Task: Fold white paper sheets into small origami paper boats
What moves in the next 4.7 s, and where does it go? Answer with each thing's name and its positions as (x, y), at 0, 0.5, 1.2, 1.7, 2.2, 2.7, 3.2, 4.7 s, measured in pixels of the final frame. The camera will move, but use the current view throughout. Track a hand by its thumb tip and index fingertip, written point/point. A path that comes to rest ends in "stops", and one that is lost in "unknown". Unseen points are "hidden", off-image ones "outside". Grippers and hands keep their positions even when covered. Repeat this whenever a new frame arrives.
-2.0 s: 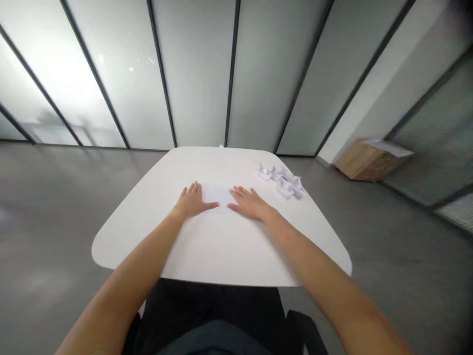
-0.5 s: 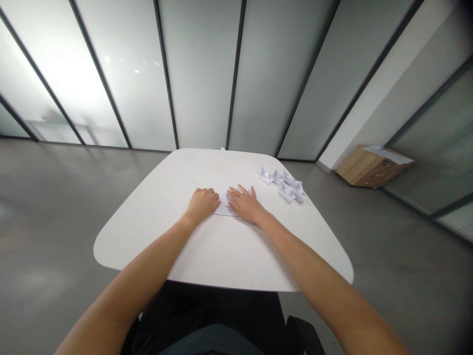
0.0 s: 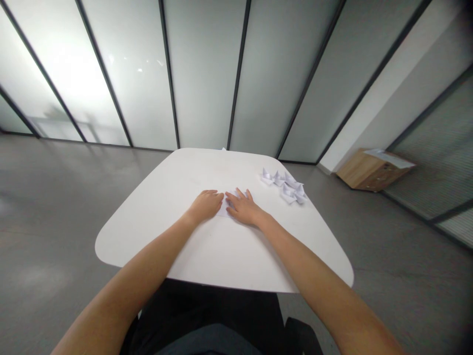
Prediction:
right hand: (227, 209)/(225, 194) (233, 206)/(232, 191) (225, 209)/(218, 200) (236, 201)/(243, 184) (240, 200)/(243, 185) (240, 205)/(232, 200) (237, 204)/(233, 204) (249, 220)/(241, 208)

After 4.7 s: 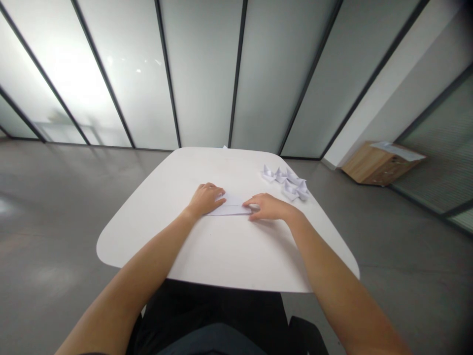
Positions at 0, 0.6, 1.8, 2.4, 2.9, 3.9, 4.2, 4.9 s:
left hand: (225, 200)/(225, 194) (221, 211)/(223, 202) (206, 204)/(208, 197) (218, 204)/(217, 204) (223, 204)/(216, 204) (213, 203)/(212, 195) (213, 205)/(214, 192) (213, 204)/(212, 200)
right hand: (250, 218)/(242, 206) (249, 205)/(243, 202) (245, 203)/(245, 199) (241, 204)/(233, 205) (229, 203)/(236, 201) (242, 201)/(240, 196) (238, 206)/(239, 200) (242, 204)/(241, 201)

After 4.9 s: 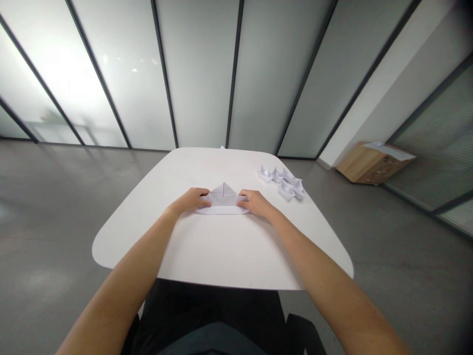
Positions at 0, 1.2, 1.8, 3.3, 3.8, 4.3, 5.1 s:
white paper sheet: (224, 200) (226, 198) (223, 204) (224, 192) stops
left hand: (210, 204)/(210, 200) (206, 197)/(219, 197) (210, 203)/(222, 198) (208, 195)/(208, 189) (205, 195)/(213, 188) (217, 193)/(216, 195) (208, 194)/(211, 194)
right hand: (239, 203)/(238, 201) (243, 199)/(234, 199) (233, 205)/(226, 200) (242, 197)/(242, 189) (245, 196)/(239, 195) (221, 205)/(219, 199) (240, 197)/(240, 205)

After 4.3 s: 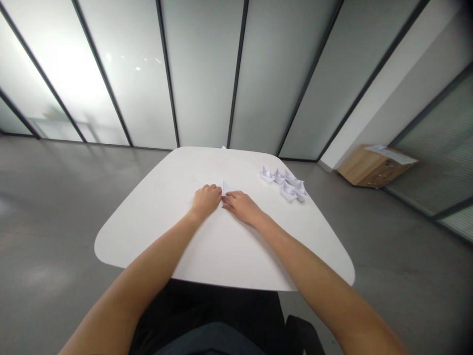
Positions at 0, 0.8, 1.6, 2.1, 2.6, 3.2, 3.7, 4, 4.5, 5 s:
white paper sheet: (225, 189) (226, 192) (229, 192) (233, 191) (239, 189) (230, 195) (227, 193) (226, 193) (231, 192) (231, 190)
left hand: (220, 194)/(219, 196) (211, 194)/(214, 194) (221, 199)/(222, 195) (221, 195)/(226, 190) (227, 191)/(231, 184) (219, 188)/(225, 183) (214, 186)/(219, 185) (219, 185)/(221, 184) (224, 191)/(222, 184) (225, 195)/(225, 189)
right hand: (224, 206)/(222, 199) (243, 198)/(242, 205) (241, 198)/(239, 199) (243, 189)/(252, 177) (239, 194)/(237, 191) (239, 198)/(232, 188) (231, 201)/(230, 185) (233, 199)/(231, 185) (238, 194)/(238, 180) (241, 193)/(238, 184)

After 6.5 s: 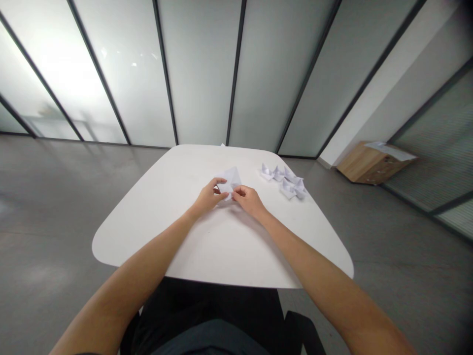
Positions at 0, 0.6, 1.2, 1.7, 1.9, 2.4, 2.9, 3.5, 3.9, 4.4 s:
white paper sheet: (230, 183) (228, 183) (230, 181) (227, 182) (226, 181) (226, 183) (225, 185) (231, 196) (229, 205) (225, 204)
left hand: (227, 195)/(226, 183) (225, 192)/(220, 180) (228, 191)/(226, 182) (222, 190)/(220, 181) (225, 190)/(221, 182) (223, 188)/(220, 182) (221, 185)/(221, 184) (226, 188)/(229, 184) (227, 194)/(226, 194) (224, 194)/(223, 194)
right hand: (233, 194)/(233, 196) (230, 196)/(232, 199) (232, 191)/(226, 193) (233, 200)/(225, 192) (233, 196)/(226, 193) (231, 195)/(224, 192) (232, 194)/(224, 192) (240, 186)/(235, 180) (234, 194)/(231, 186) (228, 199)/(229, 193)

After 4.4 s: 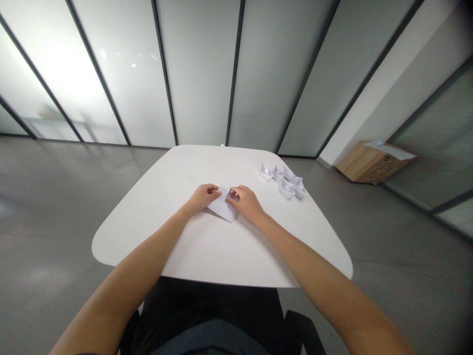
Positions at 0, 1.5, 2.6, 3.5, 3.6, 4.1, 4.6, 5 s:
left hand: (222, 193)/(222, 193) (225, 195)/(223, 196) (227, 193)/(229, 193) (219, 190)/(223, 190) (219, 190)/(224, 191) (219, 198)/(225, 200) (213, 208)/(221, 198) (216, 213)/(221, 198)

